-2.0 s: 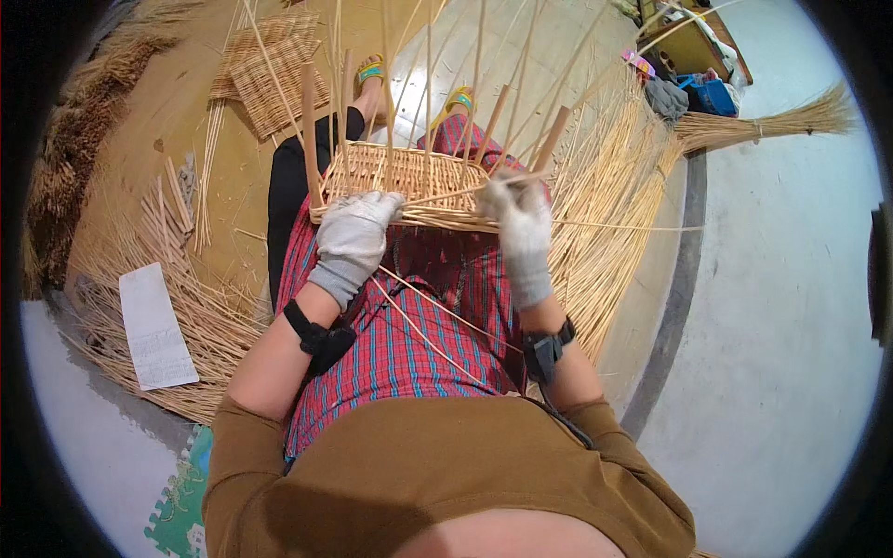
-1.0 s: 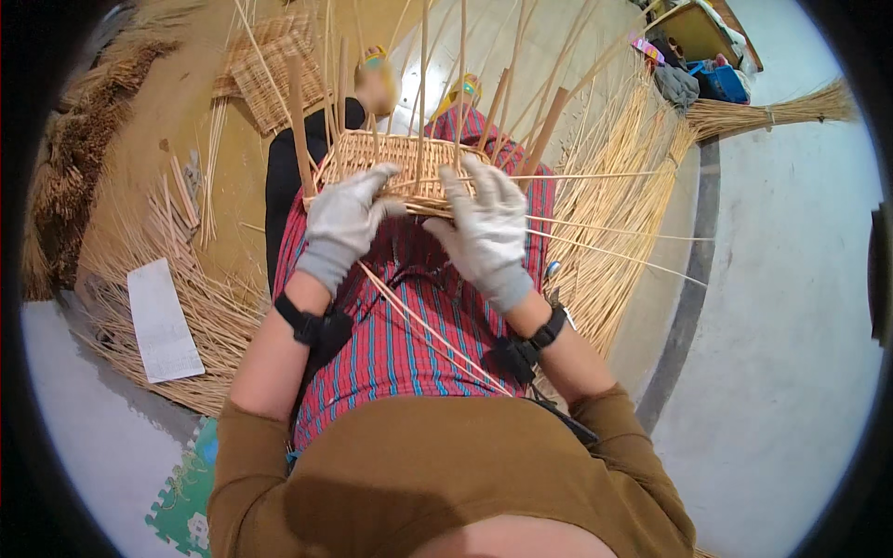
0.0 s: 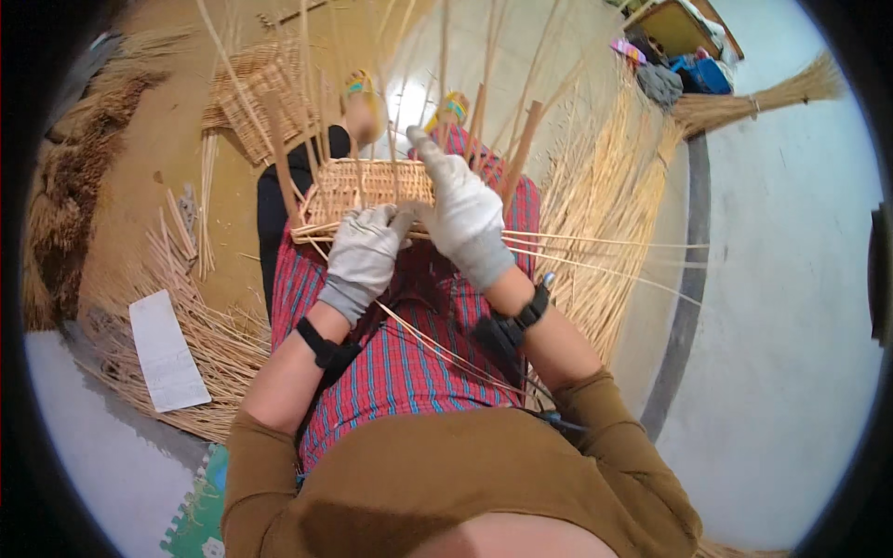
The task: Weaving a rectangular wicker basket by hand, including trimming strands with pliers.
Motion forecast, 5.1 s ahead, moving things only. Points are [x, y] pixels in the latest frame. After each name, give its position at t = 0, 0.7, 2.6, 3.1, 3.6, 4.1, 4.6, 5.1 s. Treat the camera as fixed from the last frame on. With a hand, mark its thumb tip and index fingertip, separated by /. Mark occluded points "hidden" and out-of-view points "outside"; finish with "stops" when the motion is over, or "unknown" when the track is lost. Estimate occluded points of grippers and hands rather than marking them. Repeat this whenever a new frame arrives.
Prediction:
rectangular wicker basket: [388, 198] [397, 196] [394, 200] [393, 201] [397, 192] [392, 190] [397, 198] [415, 188]
left hand: [397, 235]/[407, 216] [398, 232]/[416, 197] [450, 215]/[467, 186] [453, 217]/[458, 197] [457, 213]/[459, 183] [448, 214]/[467, 177] [463, 219]/[472, 180] [486, 194]/[489, 162]
right hand: [409, 204]/[423, 147] [503, 221]/[508, 193] [480, 160]/[475, 140] [461, 173]/[476, 163] [545, 140]/[558, 118] [475, 102]/[502, 52] [488, 219]/[507, 186] [505, 211]/[510, 193]

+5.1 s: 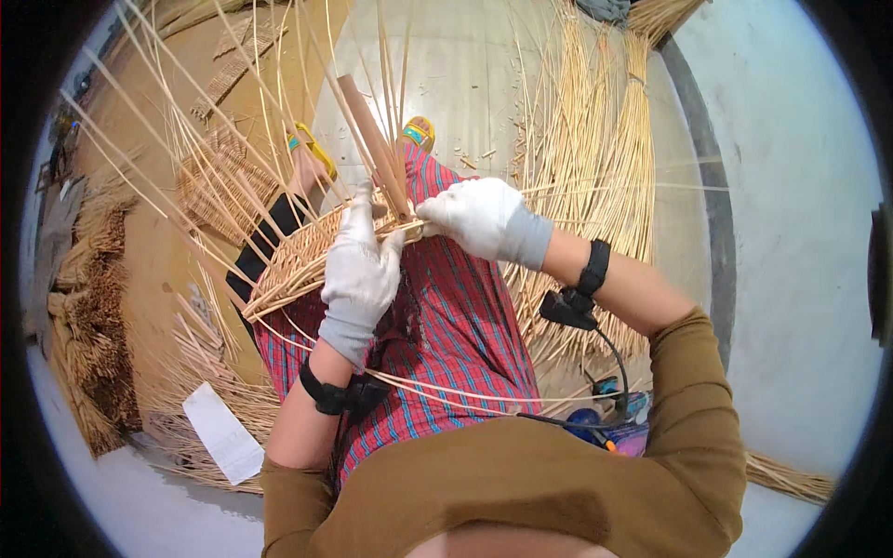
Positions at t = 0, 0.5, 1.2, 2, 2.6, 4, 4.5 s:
rectangular wicker basket: [324, 254] [324, 251] [324, 256] [290, 286] [270, 292] stops
left hand: [397, 226]/[385, 194] [403, 230]/[400, 208] [409, 263]/[395, 219] [347, 296]/[339, 283] [321, 449]/[322, 451] [311, 463]/[309, 465] [290, 459]/[280, 459]
right hand: [430, 230]/[431, 208] [422, 205]/[412, 151] [462, 202]/[456, 190] [373, 268]/[349, 260] [317, 314]/[295, 314] [304, 330]/[285, 330] [309, 336]/[289, 338]

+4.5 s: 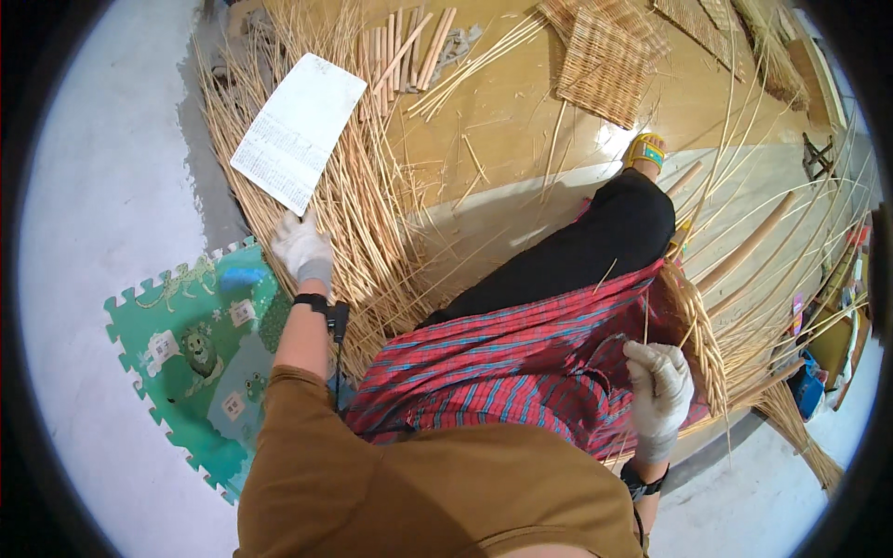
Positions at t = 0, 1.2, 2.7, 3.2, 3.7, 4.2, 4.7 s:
rectangular wicker basket: [691, 335] [695, 336] [711, 357] [705, 348] [684, 324] stops
white paper sheet: [297, 131] [281, 108] stops
long wicker strand: hidden hidden [685, 323] [730, 512] [694, 457] [687, 446] [684, 460]
left hand: [318, 235]/[308, 220] [340, 218]/[327, 215] [696, 317]/[693, 325] [689, 383]/[718, 376] [664, 388]/[677, 385] [652, 391]/[671, 397] [651, 399]/[663, 399]
right hand: [632, 363]/[633, 350] [624, 360]/[625, 347] [730, 446]/[720, 396] [724, 512]/[735, 495] [694, 442]/[695, 440] [688, 438]/[686, 438] [678, 444]/[687, 445]

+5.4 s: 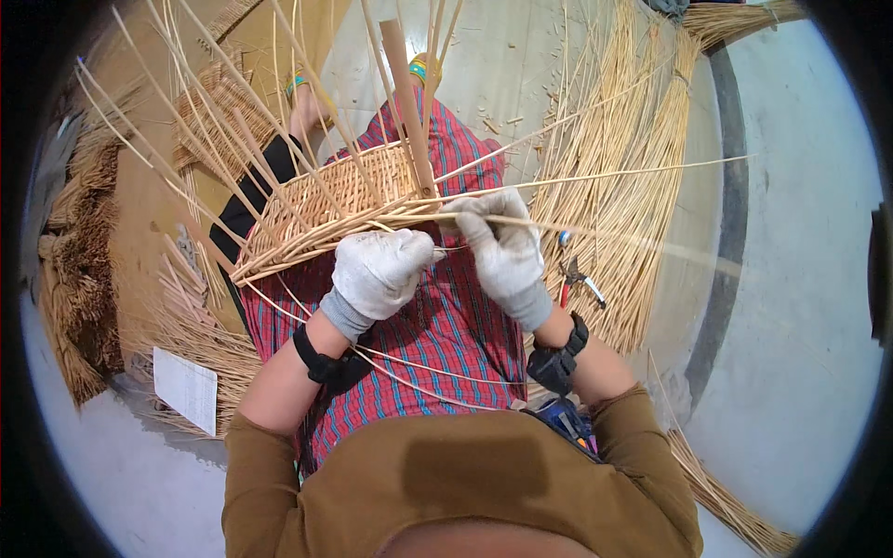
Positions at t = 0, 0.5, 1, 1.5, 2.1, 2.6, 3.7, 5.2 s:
rectangular wicker basket: [339, 213] [328, 215] [331, 206] [338, 200] [317, 219] [342, 218] stops
long wicker strand: [558, 229] [574, 215] hidden hidden hidden hidden hidden hidden
left hand: [424, 260]/[425, 258] [426, 221]/[406, 198] [434, 197]/[419, 151] [435, 196]/[430, 169] [405, 217]/[381, 171] [348, 309]/[327, 265] [293, 237]/[292, 214] [299, 252]/[305, 226]
right hand: [462, 221]/[467, 215] [460, 238]/[463, 238] [456, 194]/[454, 182] [447, 171]/[458, 113] [442, 221]/[480, 159] [443, 238]/[453, 222] [334, 169]/[340, 154] [403, 234]/[405, 219]

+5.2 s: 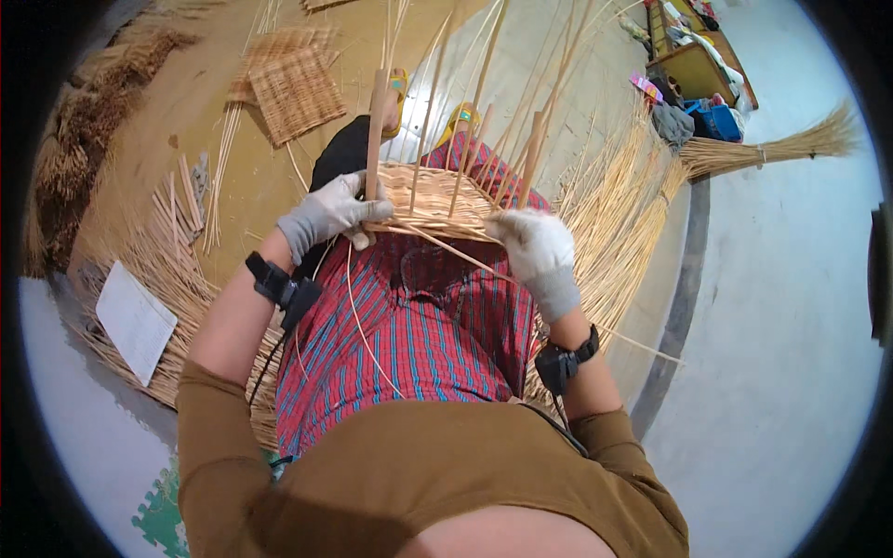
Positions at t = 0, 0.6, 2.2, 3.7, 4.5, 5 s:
rectangular wicker basket: [435, 202] [436, 202] [433, 202] [426, 196] [423, 191] [431, 184]
left hand: [393, 213]/[391, 199] [416, 206]/[375, 197] [422, 223]/[451, 195] [462, 234]/[478, 186] [465, 236]/[474, 212] [481, 230]/[483, 202]
right hand: [493, 231]/[495, 223] [466, 138]/[472, 100] [504, 167]/[538, 127] [534, 140]/[552, 92] [484, 251]/[505, 229] [502, 231]/[498, 222]

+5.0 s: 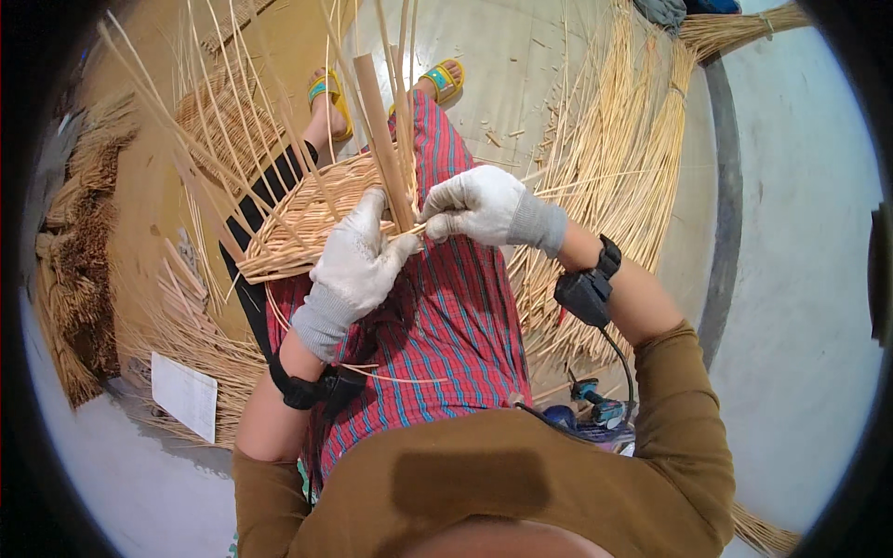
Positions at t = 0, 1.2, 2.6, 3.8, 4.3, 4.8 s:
rectangular wicker basket: [324, 216] [366, 237] [357, 231] [358, 236] [371, 220] [344, 248]
left hand: [404, 241]/[398, 204] [332, 323]/[324, 283] [295, 273]/[300, 260] [296, 274]/[301, 262] [317, 247]/[304, 240] [327, 269]/[277, 233]
right hand: [432, 231]/[430, 218] [469, 268]/[471, 249] [435, 252]/[416, 273] [356, 319]/[320, 305] [262, 182]/[219, 138] [311, 186]/[322, 169]

